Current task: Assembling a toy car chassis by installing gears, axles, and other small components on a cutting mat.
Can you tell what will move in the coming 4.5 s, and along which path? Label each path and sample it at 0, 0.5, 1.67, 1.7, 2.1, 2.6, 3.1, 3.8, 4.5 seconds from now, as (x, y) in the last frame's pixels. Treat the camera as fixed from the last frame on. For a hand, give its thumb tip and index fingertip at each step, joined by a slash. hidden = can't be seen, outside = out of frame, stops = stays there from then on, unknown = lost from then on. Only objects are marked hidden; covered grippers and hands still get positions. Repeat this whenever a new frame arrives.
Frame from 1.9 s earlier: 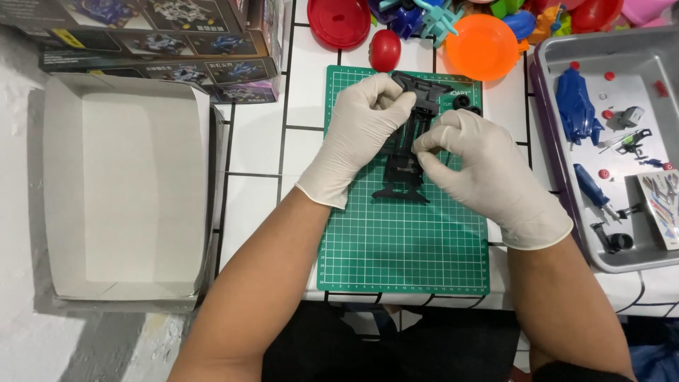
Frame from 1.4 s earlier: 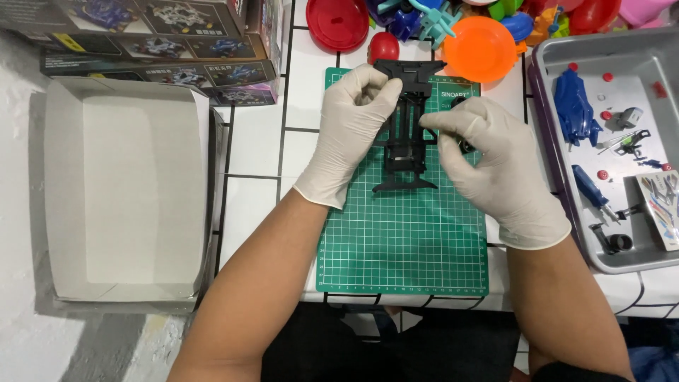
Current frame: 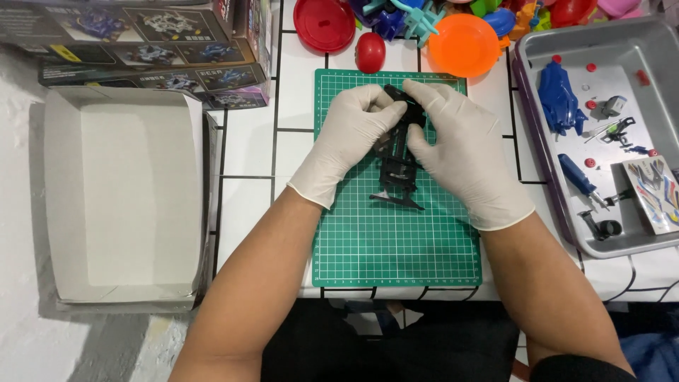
black toy car chassis: (400, 149) (400, 145) (403, 138) (403, 139) (404, 141) (404, 137) stops
left hand: (406, 104)/(390, 121) (410, 120)/(404, 113) (401, 112)/(397, 113) (401, 112)/(398, 112) (400, 115)/(401, 113) (400, 109)/(397, 109) stops
right hand: (413, 126)/(406, 82) (422, 123)/(416, 77) (471, 71)/(475, 108) (471, 70)/(480, 110) (490, 78)/(483, 91) (649, 199)/(625, 189) (617, 201)/(604, 200) (617, 195)/(608, 202) (624, 195)/(612, 205)

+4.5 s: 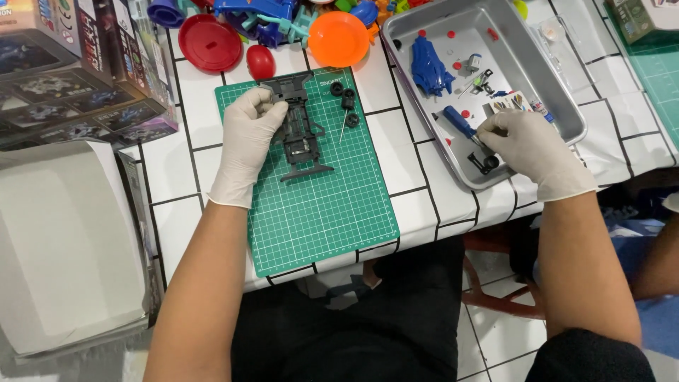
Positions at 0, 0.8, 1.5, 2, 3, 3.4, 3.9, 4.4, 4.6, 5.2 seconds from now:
black toy car chassis: (297, 127) (296, 128) (297, 126) (296, 125) (282, 124) stops
tiny brass metal contact: hidden hidden (404, 106) (304, 76) (285, 131) (283, 134) hidden hidden hidden hidden
right hand: (485, 135)/(482, 144) (491, 136)/(479, 135) (409, 105)/(397, 101) (306, 76)/(303, 74) (286, 123)/(288, 126) (282, 129)/(289, 129) (279, 124)/(286, 125) (288, 137)/(284, 131) (290, 135)/(287, 133) (290, 141)/(282, 127)

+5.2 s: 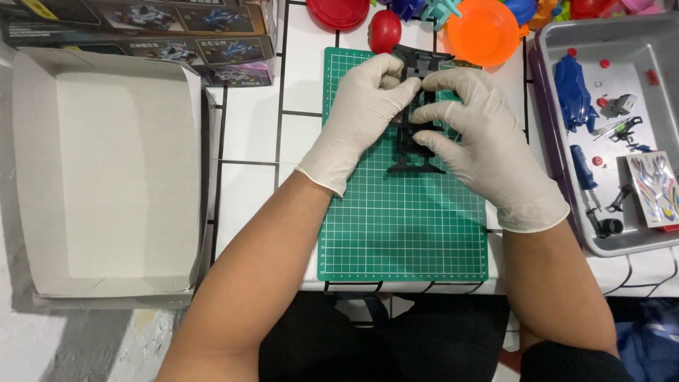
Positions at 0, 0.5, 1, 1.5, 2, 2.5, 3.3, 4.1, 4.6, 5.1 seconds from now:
black toy car chassis: (408, 112) (407, 113) (407, 114) (408, 115) (409, 113) (409, 111) (414, 98) (414, 94) (428, 117) (430, 118)
left hand: (418, 83)/(414, 83) (419, 84)/(415, 84) (419, 85)/(415, 86) (419, 85)/(415, 83) (418, 83)/(416, 82) (418, 85)/(415, 79) (408, 64)/(410, 58) (405, 64)/(416, 52) (430, 87)/(443, 75) (433, 90)/(442, 79)
right hand: (416, 137)/(414, 118) (411, 137)/(417, 120) (412, 133)/(414, 120) (412, 137)/(415, 114) (417, 127)/(414, 117) (413, 126)/(419, 117) (458, 83)/(454, 57) (434, 93)/(434, 73) (447, 101)/(457, 39) (448, 93)/(449, 54)

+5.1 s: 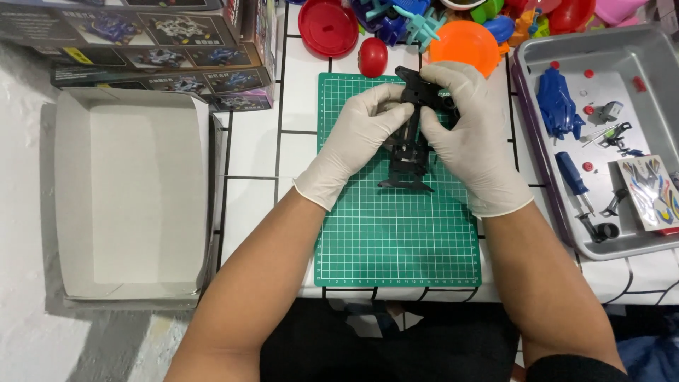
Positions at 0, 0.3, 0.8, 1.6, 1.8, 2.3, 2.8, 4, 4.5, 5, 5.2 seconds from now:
black toy car chassis: (412, 132) (411, 131) (410, 135) (410, 124) (409, 117) (406, 112) stops
colorful sticker sheet: (649, 192) (649, 192) (649, 192) (649, 192) (649, 192) (649, 192) (649, 192) outside hidden hidden hidden
left hand: (412, 106)/(421, 95) (413, 106)/(422, 97) (422, 106)/(422, 97) (412, 108)/(427, 110) (405, 94)/(420, 98) (403, 82)/(418, 88) (398, 85)/(428, 99) (401, 85)/(437, 103) stops
right hand: (426, 108)/(422, 74) (427, 105)/(422, 74) (430, 108)/(426, 77) (429, 98)/(429, 68) (435, 92)/(441, 55) (436, 89)/(451, 44) (462, 77)/(455, 92) outside outside (645, 115)/(635, 123) (615, 103)/(622, 118)

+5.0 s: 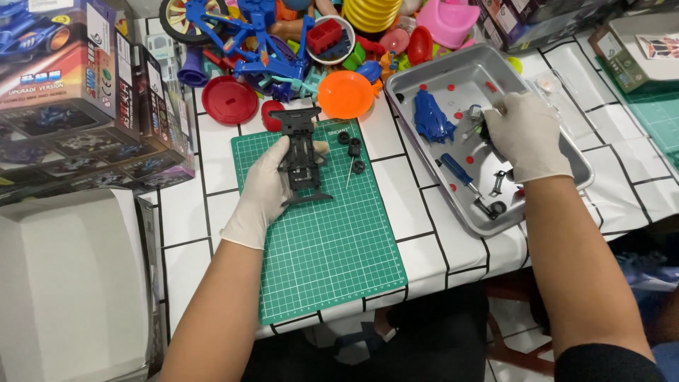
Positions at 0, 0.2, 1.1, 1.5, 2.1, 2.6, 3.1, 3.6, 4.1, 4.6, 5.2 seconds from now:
black toy car chassis: (301, 156) (302, 155) (295, 156) (285, 154) (284, 153) (284, 159) (285, 164) (286, 163) (286, 165) (286, 168) (269, 149)
small silver motor with blue cap: (474, 111) hidden hidden hidden (331, 194) (327, 192) (323, 201) (318, 187) stops
left hand: (284, 137)/(319, 141) (284, 135)/(320, 142) (285, 133)/(306, 135) (267, 137)/(290, 131) (271, 140)/(276, 135) (269, 146)/(260, 133) (265, 153)/(259, 140) (265, 152)/(259, 140) (266, 151)/(258, 140) (265, 147)/(256, 144) (288, 152)/(299, 141)
right hand: (493, 112)/(492, 119) (471, 108)/(482, 116) (461, 143)/(463, 138) (464, 122)/(464, 130) (323, 205)/(320, 202) (324, 204)/(314, 192) (320, 208)/(309, 196) (314, 194)/(305, 182) (313, 193)/(306, 181) (317, 186)/(305, 172) (323, 188)/(309, 173)

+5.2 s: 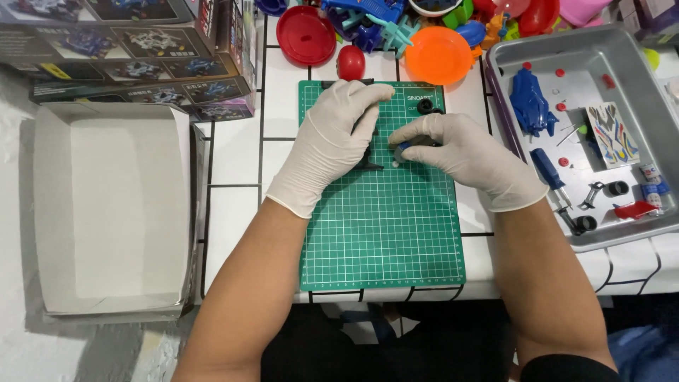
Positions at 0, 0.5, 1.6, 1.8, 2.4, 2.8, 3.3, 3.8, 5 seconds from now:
small silver motor with blue cap: (401, 152) (400, 154) (399, 157) (398, 159) (396, 160) (398, 159) (397, 157) (397, 160) (394, 104)
tiny white pinion gear: (395, 164) hidden hidden hidden hidden hidden hidden hidden (411, 114)
left hand: (376, 106)/(393, 96) (373, 109)/(391, 96) (401, 169)/(388, 155) (399, 170)/(387, 158) (398, 170)/(387, 159) (398, 170)/(391, 158) (397, 170)/(390, 162) (397, 173)/(388, 160) (399, 104)/(407, 104)
right hand: (402, 156)/(389, 136) (392, 167)/(383, 140) (393, 149)/(396, 137) (396, 153)/(400, 151) (393, 154)/(397, 163) (395, 155)/(400, 166) (392, 156)/(398, 168) (390, 160)/(396, 168) (402, 122)/(427, 97)

